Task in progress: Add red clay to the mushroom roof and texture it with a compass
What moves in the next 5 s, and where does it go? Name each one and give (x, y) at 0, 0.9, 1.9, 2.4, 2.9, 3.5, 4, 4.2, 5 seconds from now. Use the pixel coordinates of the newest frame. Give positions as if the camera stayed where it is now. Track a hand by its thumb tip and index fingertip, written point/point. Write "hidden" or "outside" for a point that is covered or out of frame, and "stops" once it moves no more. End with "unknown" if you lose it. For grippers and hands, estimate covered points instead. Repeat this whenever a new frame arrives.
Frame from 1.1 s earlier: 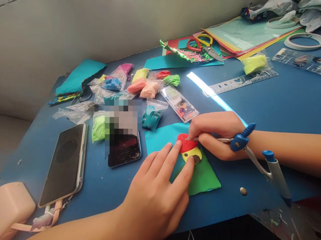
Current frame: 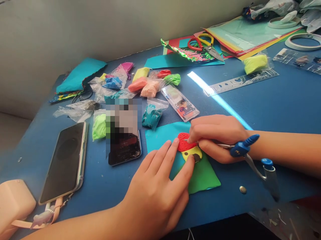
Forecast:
blue and silver drawing compass: (241, 151) (240, 150) (242, 151) (245, 148) (245, 145) (250, 143) (252, 147) (251, 147) (256, 152)
right hand: (198, 135)/(201, 151) (198, 136)/(206, 151) (201, 133)/(208, 149) (203, 130)/(210, 145) (203, 129)/(207, 143) (204, 127)/(208, 141) (205, 130)/(211, 145) (204, 130)/(210, 144) (203, 135)/(207, 148)

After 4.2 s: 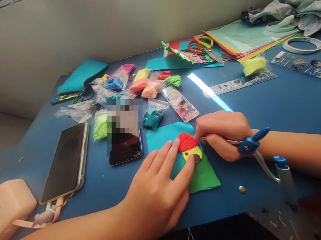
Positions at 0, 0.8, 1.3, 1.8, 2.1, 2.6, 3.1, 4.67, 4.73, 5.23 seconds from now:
blue and silver drawing compass: (249, 147) (255, 152) (252, 151) (249, 153) (252, 152) (247, 152) (250, 151) (260, 149) (254, 148) (252, 146)
right hand: (204, 130)/(210, 144) (203, 135)/(207, 148) (205, 138)/(211, 153) (204, 140)/(216, 154) (203, 139)/(212, 153) (204, 140)/(212, 154) (203, 137)/(213, 150) (206, 135)/(212, 147) (207, 136)/(213, 148) (204, 131)/(208, 144)

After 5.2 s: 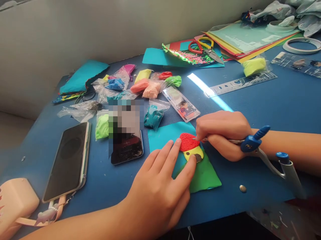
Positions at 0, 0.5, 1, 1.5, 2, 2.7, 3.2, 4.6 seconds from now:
blue and silver drawing compass: (252, 145) (254, 145) (254, 144) (253, 142) (246, 125) (250, 122) (242, 134) (233, 131)
left hand: (187, 181)/(193, 159) (187, 181)/(194, 158) (187, 181)/(193, 159) (187, 181)/(194, 159) (184, 178)/(191, 160) (189, 177)/(197, 149) (189, 174)/(193, 145) (184, 171)/(192, 146)
right hand: (205, 131)/(209, 143) (197, 131)/(210, 142) (196, 131)/(209, 143) (196, 129)/(209, 141) (203, 107)/(197, 116) (183, 133)/(206, 149) (179, 143)/(210, 154) (179, 140)/(209, 152)

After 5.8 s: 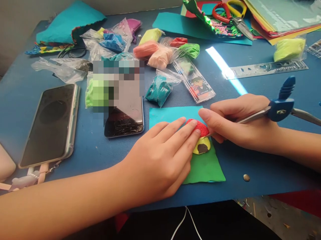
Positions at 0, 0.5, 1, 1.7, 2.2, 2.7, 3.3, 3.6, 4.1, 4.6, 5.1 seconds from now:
blue and silver drawing compass: (281, 110) (281, 111) (281, 113) (284, 113) (284, 113) (281, 118) (286, 120) (291, 125) (294, 128) (294, 135) (291, 141)
right hand: (197, 113)/(222, 135) (195, 115)/(222, 135) (195, 116)/(223, 136) (198, 114)/(224, 135) (197, 116)/(227, 136) (192, 122)/(225, 138) (194, 120)/(230, 137) (195, 118)/(233, 134) (197, 118)/(233, 136) (195, 123)/(225, 141) (194, 126)/(228, 141)

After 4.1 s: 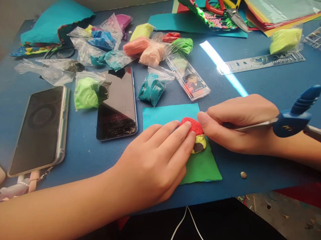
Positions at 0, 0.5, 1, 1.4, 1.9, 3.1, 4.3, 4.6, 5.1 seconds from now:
blue and silver drawing compass: (291, 124) (292, 132) (288, 138) (289, 137) (286, 134) (305, 103) (310, 109) (315, 110) (315, 107)
left hand: (186, 155)/(194, 135) (186, 154)/(194, 135) (185, 155)/(194, 135) (186, 154)/(193, 135) (185, 154)/(193, 134) (186, 156)/(201, 134) (184, 157)/(199, 139) (186, 155)/(200, 134) (184, 156)/(202, 136)
right hand: (189, 117)/(228, 134) (188, 122)/(220, 140) (187, 126)/(224, 140) (190, 124)/(218, 141) (188, 119)/(217, 138) (206, 96)/(222, 126) (200, 106)/(222, 132) (198, 104)/(225, 131) (200, 102)/(225, 127)

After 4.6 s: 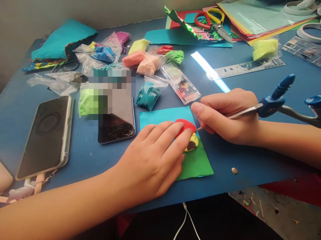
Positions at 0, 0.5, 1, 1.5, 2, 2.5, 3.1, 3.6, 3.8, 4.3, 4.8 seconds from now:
blue and silver drawing compass: (271, 107) (271, 105) (269, 106) (268, 107) (267, 107) (265, 106) (266, 107) (265, 108) (266, 107) (268, 105) (268, 117)
left hand: (179, 153)/(191, 133) (177, 154)/(194, 136) (177, 154)/(192, 138) (180, 155)/(192, 138) (179, 154)/(192, 138) (183, 154)/(193, 138) (180, 154)/(193, 138) (180, 154)/(193, 137) (180, 154)/(192, 137) (174, 170)/(185, 158) (184, 193)/(191, 178)
right hand: (185, 107)/(211, 129) (186, 105)/(211, 126) (190, 105)/(212, 127) (184, 105)/(209, 126) (187, 106)/(210, 126) (185, 107)/(211, 127) (188, 106)/(210, 126) (188, 107)/(213, 125) (186, 108)/(214, 125) (185, 106)/(209, 126) (186, 119)/(216, 134)

